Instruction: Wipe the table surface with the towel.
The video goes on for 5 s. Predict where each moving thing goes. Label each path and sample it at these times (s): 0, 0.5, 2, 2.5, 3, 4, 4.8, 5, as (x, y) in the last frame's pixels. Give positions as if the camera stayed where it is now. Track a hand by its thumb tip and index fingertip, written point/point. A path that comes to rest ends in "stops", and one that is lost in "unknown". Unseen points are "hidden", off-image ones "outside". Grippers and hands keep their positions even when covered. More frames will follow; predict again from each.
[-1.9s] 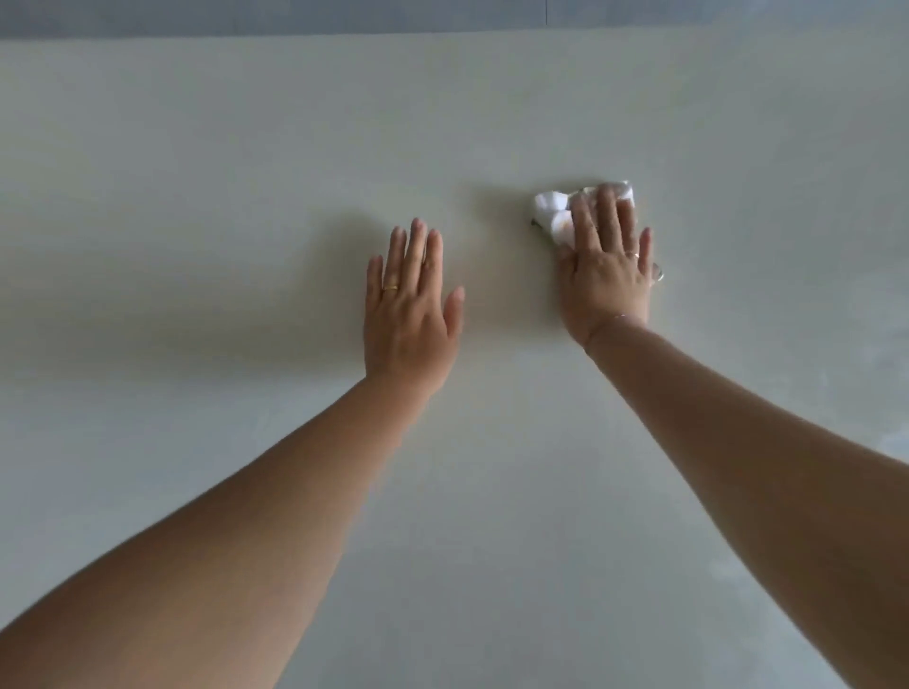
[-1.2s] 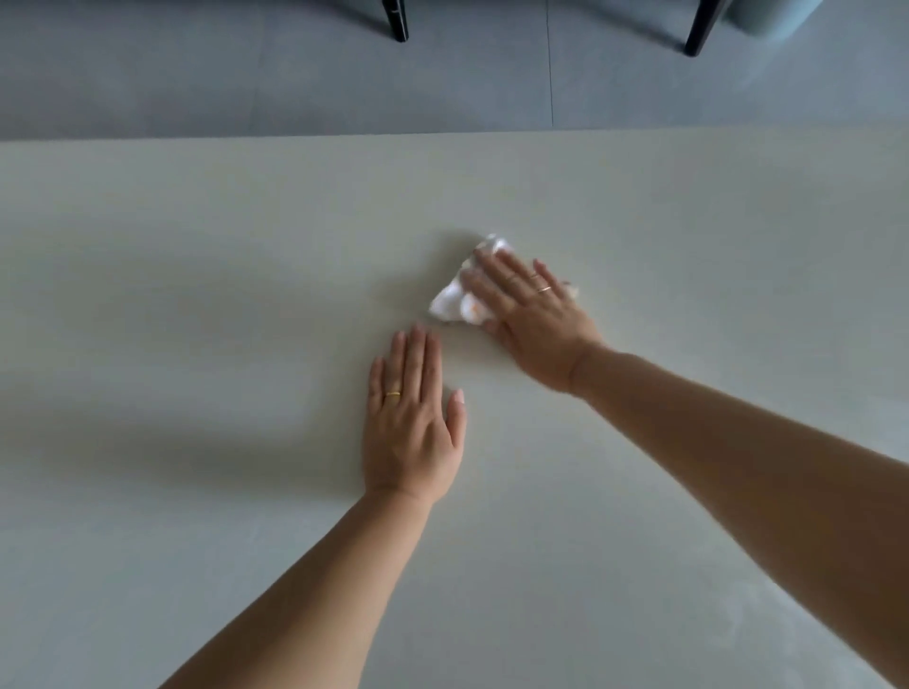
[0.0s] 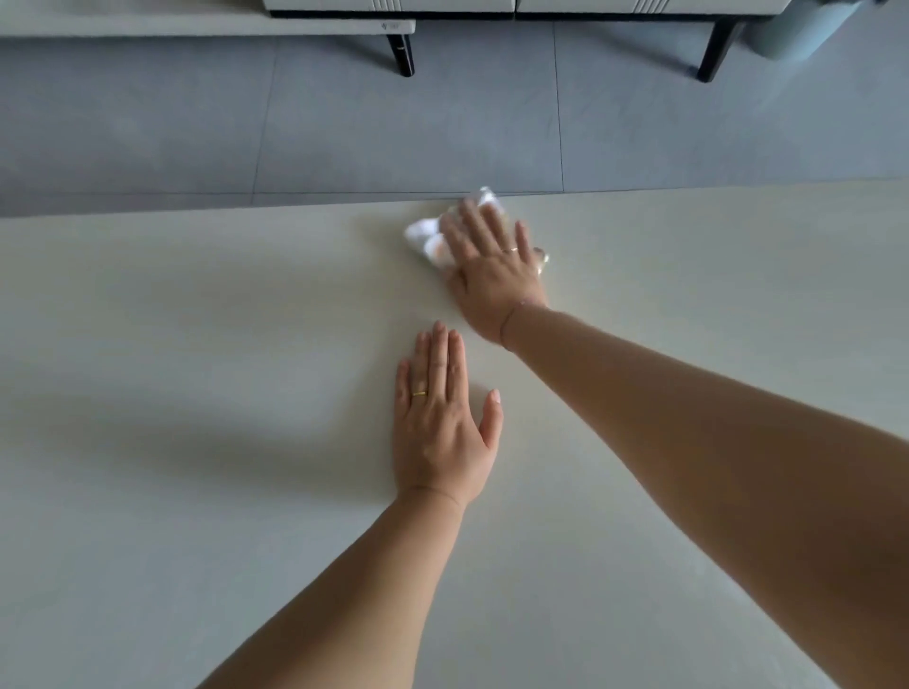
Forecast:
white patterned towel: (470, 237) (535, 276) (752, 506) (818, 566) (839, 671) outside outside outside
left hand: (488, 391)/(448, 337) (486, 389)/(446, 336) (571, 611)/(534, 532) (586, 661)/(550, 574) (587, 686)/(552, 606) outside outside outside
right hand: (454, 258)/(451, 209) (514, 306)/(510, 254) (728, 533)/(733, 473) (786, 581)/(805, 525) (788, 686)/(814, 625) outside outside outside

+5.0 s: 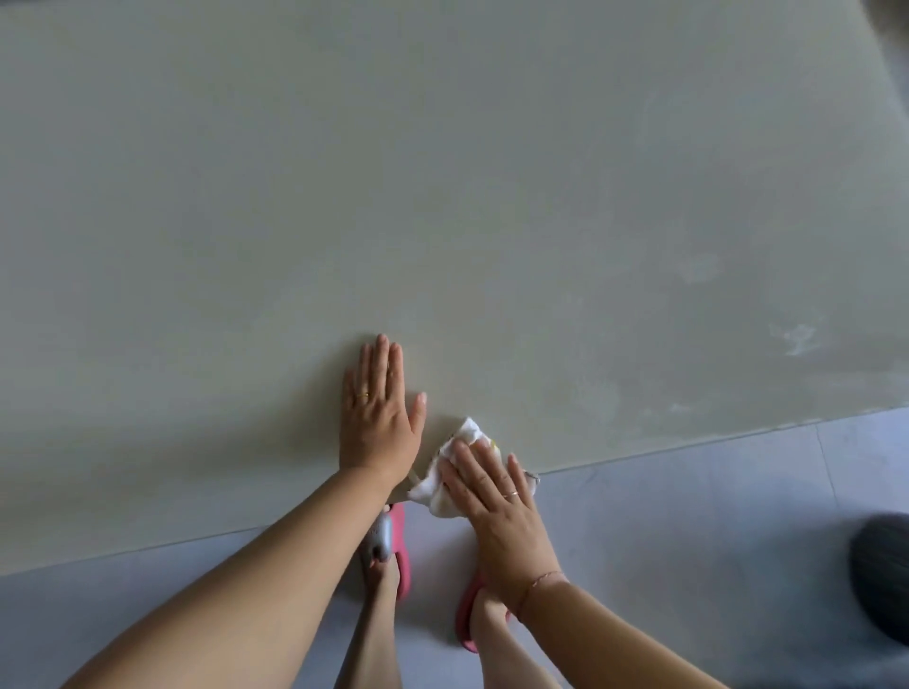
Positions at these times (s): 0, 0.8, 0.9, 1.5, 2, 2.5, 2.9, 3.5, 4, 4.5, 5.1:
white patterned towel: (466, 473) (510, 386) (507, 387) (576, 415) (587, 397) (681, 383) (669, 308) (589, 289) (536, 260) (510, 235) (609, 118)
left hand: (418, 393)/(392, 349) (498, 359)/(495, 362) (493, 346)/(491, 353) (566, 396)/(540, 374) (508, 353)/(495, 313) (493, 314)/(468, 272) (489, 316)/(467, 273) (488, 316)/(467, 275) (487, 318)/(465, 277) (486, 317)/(465, 278) (477, 165)/(446, 132)
right hand: (489, 525)/(445, 459) (517, 394)/(513, 379) (515, 388)/(524, 376) (609, 390)/(612, 401) (555, 397)/(566, 357) (619, 381)/(644, 336) (620, 325)/(616, 284) (542, 292)/(545, 253) (494, 270)/(493, 230) (475, 259)/(459, 225) (573, 129)/(570, 98)

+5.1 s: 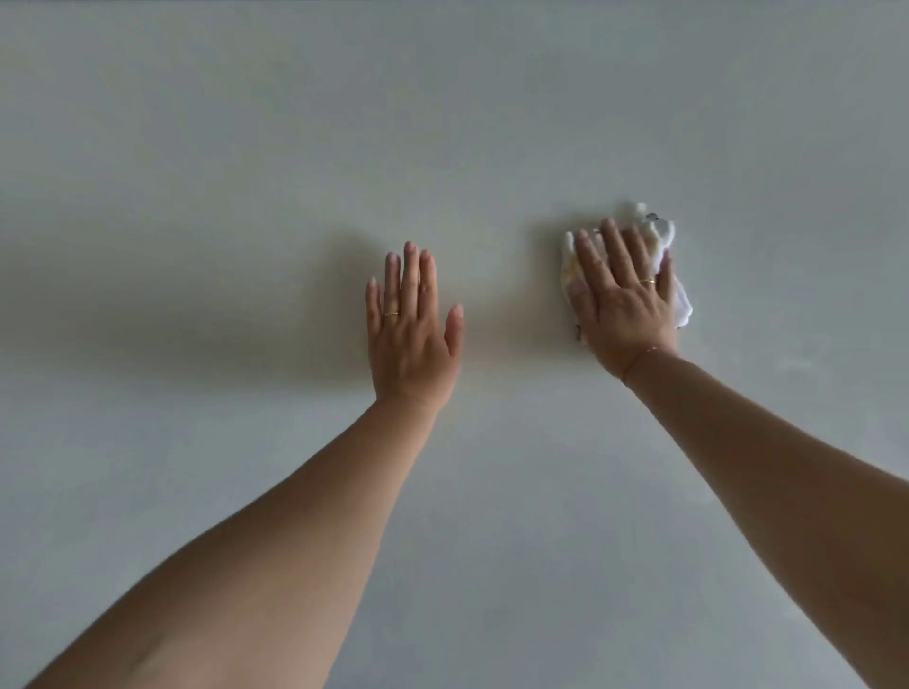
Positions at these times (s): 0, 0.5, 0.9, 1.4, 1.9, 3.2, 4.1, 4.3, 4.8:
white patterned towel: (625, 274) (610, 228) (615, 181) (594, 172) (543, 133) (591, 51) (655, 139) (645, 156) (689, 199)
left hand: (450, 308)/(420, 258) (458, 311)/(424, 262) (460, 309)/(424, 262) (465, 256)/(433, 212) (475, 181)/(441, 138) (473, 185)/(441, 144) (467, 190)/(442, 143) (555, 260)/(524, 215) (554, 297)/(528, 245)
right hand: (578, 279)/(583, 235) (564, 218)/(582, 174) (572, 169)/(585, 128) (543, 163)/(559, 119) (500, 142)/(500, 95) (541, 43)/(560, 1) (604, 139)/(620, 91) (607, 182)/(594, 143) (644, 233)/(634, 191)

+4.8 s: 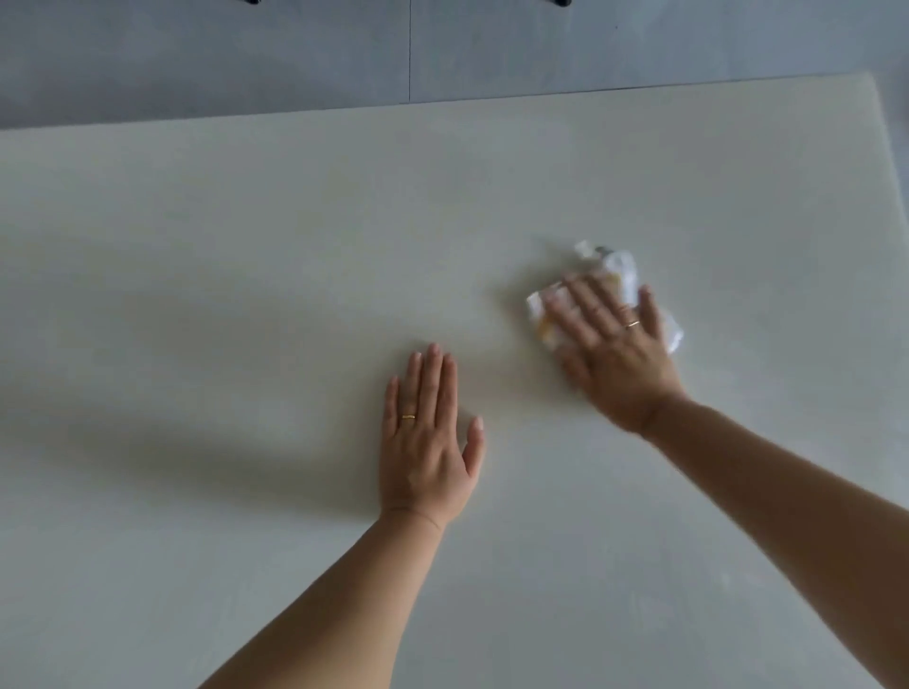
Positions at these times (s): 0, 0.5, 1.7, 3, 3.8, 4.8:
white patterned towel: (604, 307) (644, 360) (587, 590) outside outside outside
left hand: (471, 415)/(442, 359) (462, 417)/(442, 358) (507, 615)/(479, 551) (498, 643)/(469, 584) outside/(492, 660) (659, 625)/(623, 566)
right hand: (560, 343)/(550, 296) (594, 379)/(594, 325) (547, 635)/(527, 576) outside outside outside

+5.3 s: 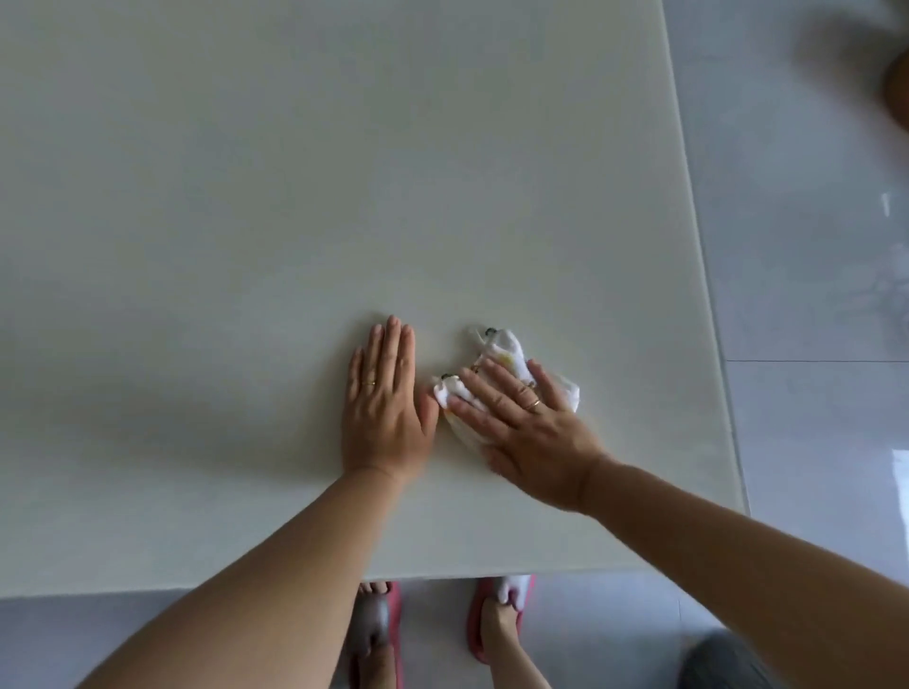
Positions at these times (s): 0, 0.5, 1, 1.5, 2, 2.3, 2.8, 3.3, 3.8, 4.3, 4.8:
white patterned towel: (504, 391) (508, 309) (527, 243) (552, 188) (523, 149) (517, 105) (520, 72) (511, 39) (452, 3) outside (574, 43)
left hand: (424, 381)/(401, 333) (420, 381)/(398, 334) (420, 378)/(403, 332) (415, 223)/(387, 179) (417, 225)/(385, 184) (419, 227)/(387, 185) (416, 186)/(388, 155) (430, 108)/(402, 69) stops
right hand: (485, 438)/(458, 393) (487, 353)/(465, 310) (492, 271)/(485, 227) (513, 209)/(520, 154) (480, 164)/(489, 113) (488, 135)/(480, 89) (482, 84)/(486, 41) (466, 52)/(470, 8) (423, 26)/outside (476, 26)/outside (546, 71)/(539, 26)

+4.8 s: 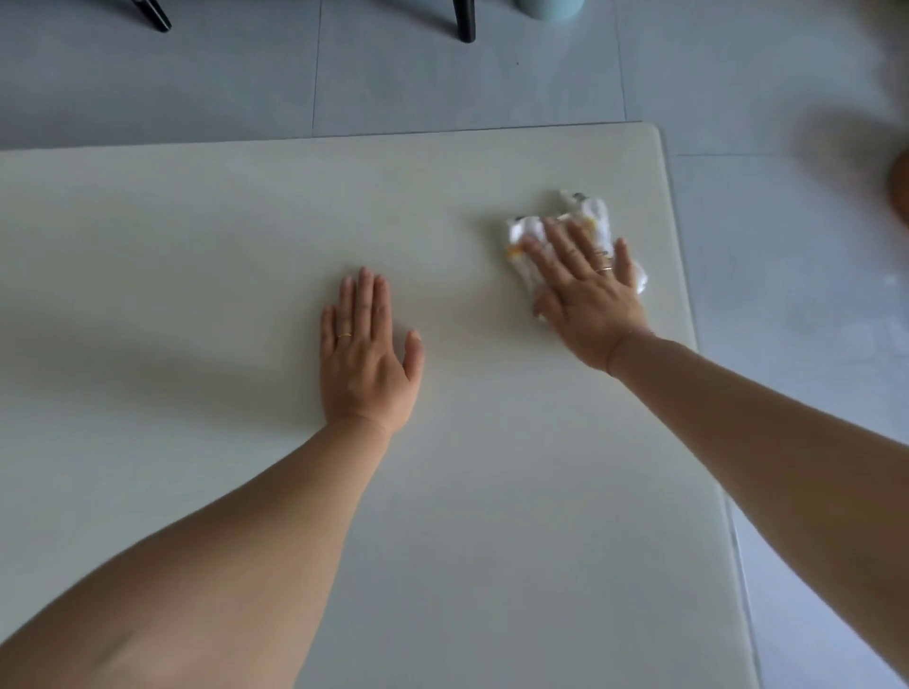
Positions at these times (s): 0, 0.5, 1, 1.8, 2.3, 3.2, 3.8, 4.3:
white patterned towel: (574, 254) (625, 357) (553, 443) (574, 570) outside outside outside (710, 588)
left hand: (409, 333)/(375, 281) (442, 420)/(399, 364) (486, 536)/(451, 473) (477, 536)/(455, 475) (486, 668)/(452, 591) outside/(451, 637) (563, 645)/(523, 570) (560, 649)/(521, 572)
right hand: (542, 282)/(533, 231) (580, 375)/(588, 315) (498, 456)/(507, 397) (529, 588)/(530, 521) outside/(524, 673) outside outside/(692, 650) (647, 581)/(690, 528)

